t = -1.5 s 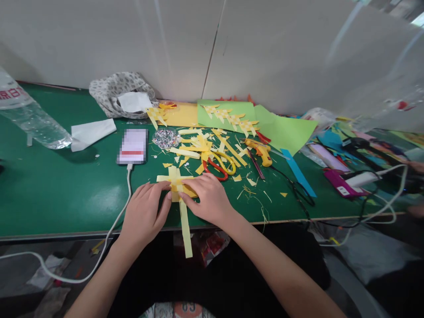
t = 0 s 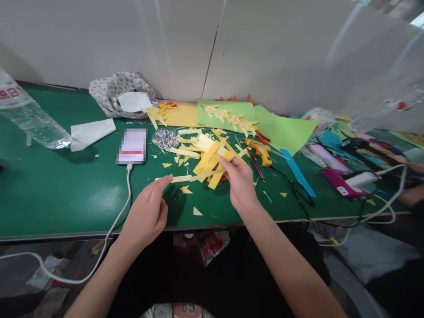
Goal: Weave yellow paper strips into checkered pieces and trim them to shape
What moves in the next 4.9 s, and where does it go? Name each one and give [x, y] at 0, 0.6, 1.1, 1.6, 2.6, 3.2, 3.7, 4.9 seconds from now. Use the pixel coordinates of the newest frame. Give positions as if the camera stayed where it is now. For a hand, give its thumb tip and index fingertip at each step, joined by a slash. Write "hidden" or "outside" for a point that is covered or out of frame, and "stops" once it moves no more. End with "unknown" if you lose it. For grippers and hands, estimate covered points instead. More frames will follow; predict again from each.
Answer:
woven yellow paper strip piece: [211, 162] [189, 193] [190, 192] [190, 193] [190, 195] stops
left hand: [162, 201]/[174, 177] [161, 199]/[177, 180] [172, 202]/[185, 188] [175, 204]/[186, 193] [178, 207]/[191, 197] stops
right hand: [220, 156]/[217, 154] [191, 177]/[187, 182] [204, 170]/[201, 174] [207, 189]/[199, 179] [206, 188]/[200, 179] [201, 180]/[211, 193] [207, 174]/[208, 176] [193, 183]/[192, 180]

